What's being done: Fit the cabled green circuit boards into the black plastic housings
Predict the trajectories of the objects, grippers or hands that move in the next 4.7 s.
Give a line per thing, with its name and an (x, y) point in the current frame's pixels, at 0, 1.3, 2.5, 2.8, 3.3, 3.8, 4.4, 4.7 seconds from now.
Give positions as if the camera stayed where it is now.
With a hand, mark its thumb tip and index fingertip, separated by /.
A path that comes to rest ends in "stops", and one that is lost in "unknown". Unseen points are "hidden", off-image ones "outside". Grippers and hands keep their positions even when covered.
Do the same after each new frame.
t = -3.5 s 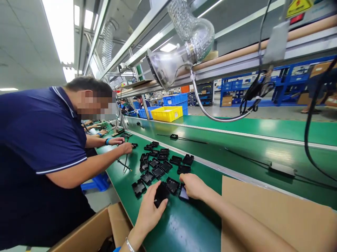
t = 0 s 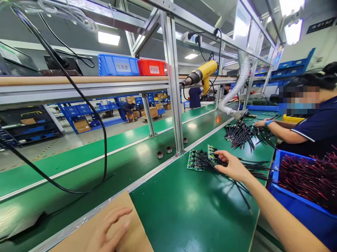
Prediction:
green circuit board with black cables: (213, 155) (85, 204) outside outside outside outside outside outside
green circuit board with black cables: (213, 155) (103, 194) outside outside outside outside stops
green circuit board with black cables: (213, 155) (104, 198) outside outside outside outside stops
green circuit board with black cables: (213, 155) (100, 206) outside outside hidden hidden hidden hidden
right hand: (214, 167)/(212, 157) (127, 201)/(142, 214) outside outside outside outside outside outside

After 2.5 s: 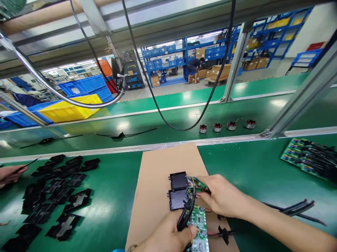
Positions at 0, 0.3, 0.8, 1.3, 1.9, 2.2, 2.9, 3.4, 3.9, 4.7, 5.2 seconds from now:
black plastic housing: (179, 181) (179, 181) (179, 181) (179, 181) (179, 181) (180, 186) (179, 188) (179, 188) (177, 186) (177, 187) (173, 192)
green circuit board with black cables: (197, 185) (198, 194) (209, 190) (180, 178) (176, 175) (175, 179) (176, 180) (177, 180) stops
green circuit board with black cables: (197, 217) (199, 215) (206, 210) (201, 219) stops
green circuit board with black cables: (199, 232) (203, 237) (206, 226) (201, 235) stops
left hand: (202, 225)/(204, 220) (209, 227)/(206, 226) (199, 242)/(198, 243) (178, 179)/(176, 181) (168, 183)/(168, 179) (164, 180)/(166, 183) (169, 184)/(174, 170) (172, 186)/(175, 172) (168, 181)/(169, 184) (166, 183)/(167, 187) (165, 184)/(169, 188)
right hand: (200, 196)/(197, 194) (208, 217)/(196, 199) (211, 194)/(217, 203) (188, 177)/(194, 180) (181, 181)/(178, 175) (179, 185)/(176, 179) (185, 180)/(178, 181) (183, 180)/(180, 182) (184, 178)/(181, 182) (178, 182)/(179, 184) (175, 190)/(177, 191)

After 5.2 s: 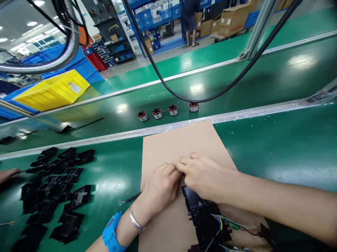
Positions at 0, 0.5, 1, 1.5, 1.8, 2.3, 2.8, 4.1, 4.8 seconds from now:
black plastic housing: (184, 179) (195, 170) (193, 170) (191, 171) (192, 170) (192, 172) (190, 173) (141, 113) (141, 113)
green circuit board with black cables: (192, 171) (195, 169) (190, 170) (185, 168) (188, 168) (191, 172) (189, 173) (141, 113) (141, 113)
green circuit board with black cables: (234, 225) (234, 225) (234, 225) (234, 225) (234, 225) (234, 225) (234, 225) (242, 229) (207, 188)
left hand: (175, 178)/(180, 181) (192, 185)/(200, 177) (190, 185)/(195, 184) (191, 185)/(200, 173) (194, 188)/(200, 175) (176, 176)/(181, 167) (177, 175)/(181, 176) (187, 133)/(187, 127) (210, 198)/(203, 203)
right hand: (190, 184)/(192, 186) (216, 169)/(215, 168) (207, 166)/(210, 173) (213, 164)/(212, 175) (209, 170)/(210, 174) (208, 166)/(200, 166) (198, 173)/(196, 172) (249, 237)/(249, 239) (218, 198)/(205, 190)

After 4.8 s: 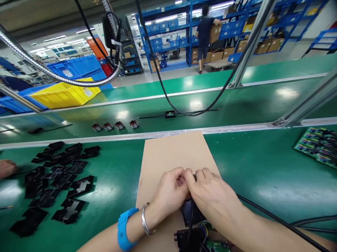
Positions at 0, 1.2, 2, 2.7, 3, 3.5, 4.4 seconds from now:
black plastic housing: (191, 211) (184, 187) (185, 189) (185, 189) (185, 190) (185, 189) (186, 191)
green circuit board with black cables: (194, 179) (184, 188) (185, 191) (185, 190) (185, 191) (185, 190) (185, 193)
left hand: (194, 182)/(189, 186) (179, 198)/(182, 176) (180, 199)/(183, 178) (173, 190)/(178, 193) (170, 196)/(177, 196) (171, 190)/(177, 191) (176, 188)/(182, 189)
right hand: (200, 184)/(192, 179) (195, 188)/(189, 191) (196, 188)/(190, 191) (190, 186)/(190, 189) (186, 186)/(190, 189) (186, 187)/(189, 193) (188, 184)/(191, 187)

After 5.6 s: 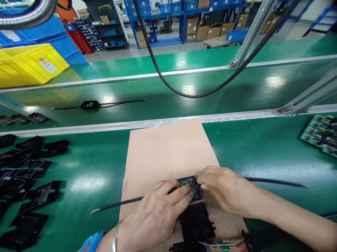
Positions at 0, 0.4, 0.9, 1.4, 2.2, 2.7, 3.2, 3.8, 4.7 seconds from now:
black plastic housing: (190, 189) (185, 187) (190, 186) (193, 187) (186, 194) (181, 194) (180, 111) (130, 105) (130, 105)
green circuit board with black cables: (190, 188) (185, 184) (189, 182) (192, 184) (186, 194) (177, 189) (180, 111) (130, 104) (130, 104)
green circuit board with black cables: (223, 248) (223, 248) (223, 248) (223, 248) (223, 248) (223, 248) (223, 248) (201, 216) (190, 219)
left hand: (176, 208)/(195, 196) (177, 207)/(195, 194) (173, 209)/(197, 193) (175, 210)/(199, 195) (165, 194)/(169, 189) (168, 193)/(171, 194) (163, 115)/(163, 114) outside/(204, 231) (175, 237)/(179, 232)
right hand: (210, 186)/(207, 195) (209, 194)/(204, 191) (210, 190)/(201, 187) (209, 191)/(199, 187) (203, 195)/(190, 187) (177, 207)/(176, 196) (244, 156)/(240, 138) (218, 229)/(214, 232) (206, 227)/(195, 221)

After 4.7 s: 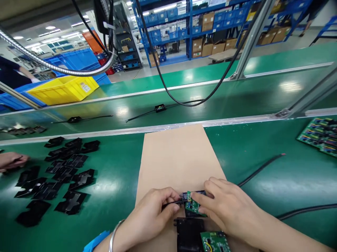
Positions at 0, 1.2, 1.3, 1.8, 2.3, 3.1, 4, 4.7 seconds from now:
black plastic housing: (193, 205) (195, 203) (194, 202) (192, 203) (192, 201) (197, 200) (193, 199) (197, 196)
green circuit board with black cables: (193, 203) (195, 203) (194, 203) (191, 203) (190, 196) (197, 200) hidden (198, 195)
left hand: (179, 208)/(182, 206) (178, 204)/(183, 206) (180, 202)/(185, 207) (172, 205)/(182, 209) (179, 207)/(185, 206) (189, 208)/(195, 209) (186, 202)/(195, 205) (183, 212)/(197, 206)
right hand: (204, 205)/(195, 200) (206, 206)/(199, 207) (206, 206)/(200, 207) (197, 210)/(198, 211) (197, 217)/(194, 210) (206, 202)/(205, 200) (195, 193)/(198, 197) (221, 194)/(218, 201)

